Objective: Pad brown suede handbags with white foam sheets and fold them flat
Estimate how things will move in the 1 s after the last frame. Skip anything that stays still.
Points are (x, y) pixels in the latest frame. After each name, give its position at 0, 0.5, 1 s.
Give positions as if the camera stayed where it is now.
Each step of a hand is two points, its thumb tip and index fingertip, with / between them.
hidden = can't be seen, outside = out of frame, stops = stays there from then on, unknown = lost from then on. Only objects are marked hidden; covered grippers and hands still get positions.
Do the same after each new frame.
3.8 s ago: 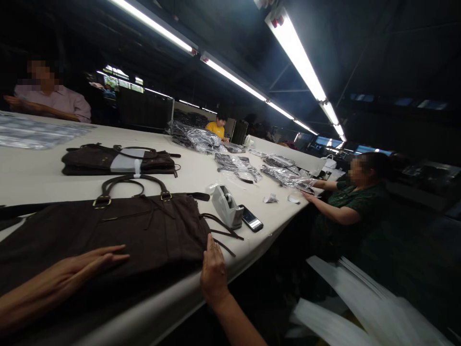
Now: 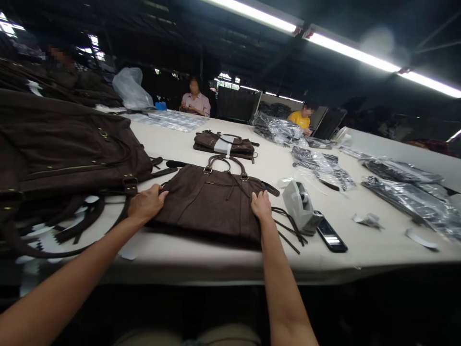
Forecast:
left hand: (166, 191)/(162, 191) (158, 195)/(158, 203) (150, 205)/(155, 207)
right hand: (253, 194)/(260, 192) (253, 196)/(254, 195) (201, 177)/(194, 171)

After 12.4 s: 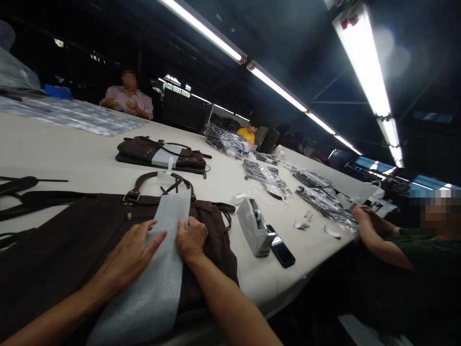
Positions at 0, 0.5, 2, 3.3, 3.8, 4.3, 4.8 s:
brown suede handbag: (137, 250) hidden (126, 248) (130, 248) stops
white foam sheet: (155, 274) (142, 276) (157, 240) stops
right hand: (182, 222)/(183, 230) (175, 224)/(180, 231) (174, 184)/(183, 179) (152, 180)/(149, 178) (159, 197)/(165, 197) (158, 197)/(162, 195) (161, 195)/(163, 191)

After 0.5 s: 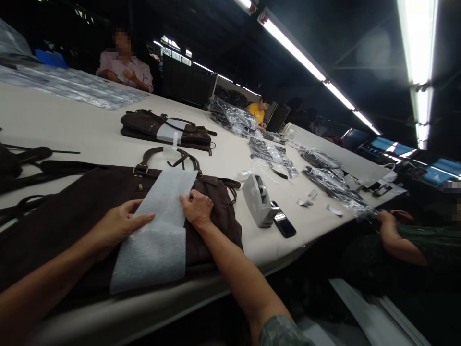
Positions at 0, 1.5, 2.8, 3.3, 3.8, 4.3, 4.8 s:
white foam sheet: (157, 235) (167, 208) stops
right hand: (183, 194)/(188, 201) (180, 159)/(189, 154) (158, 152)/(155, 150) (166, 171)/(172, 170) (165, 169)/(169, 168) (168, 167)/(169, 164) (167, 166)/(163, 162)

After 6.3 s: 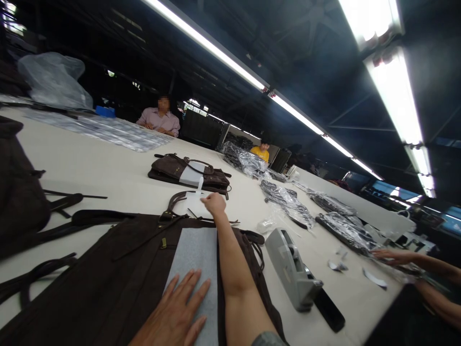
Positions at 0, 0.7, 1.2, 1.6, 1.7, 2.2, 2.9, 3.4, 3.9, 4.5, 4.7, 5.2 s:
brown suede handbag: (166, 284) (167, 282) (173, 272) (169, 271) (166, 283) (150, 304) (150, 319) (147, 319) (146, 311) (161, 322) (168, 320) (178, 320)
white foam sheet: (193, 277) (193, 276) (194, 268) (194, 261) (195, 266) (187, 312) (184, 325) (174, 330) (175, 321) (178, 322) (180, 324) (182, 319)
left hand: (202, 317)/(211, 285) (201, 317)/(210, 285) (195, 309)/(206, 282) (201, 308)/(210, 280) (202, 309)/(210, 281) (203, 308)/(210, 278) (191, 290)/(187, 277) (197, 283)/(193, 260) (202, 287)/(198, 265) (204, 265)/(198, 248) (215, 264)/(204, 257) (218, 262)/(198, 271)
right hand: (205, 201)/(208, 202) (220, 206)/(220, 201) (208, 210)/(209, 207) (195, 207)/(201, 206) (201, 200)/(203, 203) (206, 233)/(205, 228) (211, 264)/(199, 257) (204, 269)/(195, 262) (218, 266)/(215, 256) (201, 261)/(205, 260) (205, 260)/(208, 258) (202, 248)/(207, 241)

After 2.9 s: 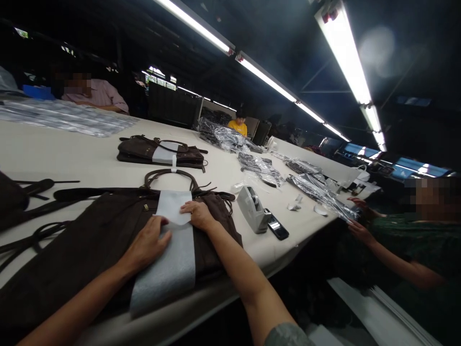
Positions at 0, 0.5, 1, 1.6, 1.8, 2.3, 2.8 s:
brown suede handbag: (140, 248) (140, 251) (138, 247) (148, 247) (153, 244) (159, 242) (154, 243)
white foam sheet: (170, 252) (164, 256) (163, 251) (165, 250) (166, 250) (167, 248) (169, 241)
left hand: (169, 229)/(166, 224) (175, 226)/(172, 216) (180, 229)/(177, 219) (175, 212)/(171, 205) (183, 209)/(177, 209) (184, 207)/(173, 218) (178, 231)/(176, 229)
right hand: (188, 217)/(177, 214) (183, 221)/(175, 218) (192, 216)/(190, 211) (178, 215)/(183, 215) (181, 214)/(185, 214) (178, 208)/(184, 203) (187, 200)/(184, 198)

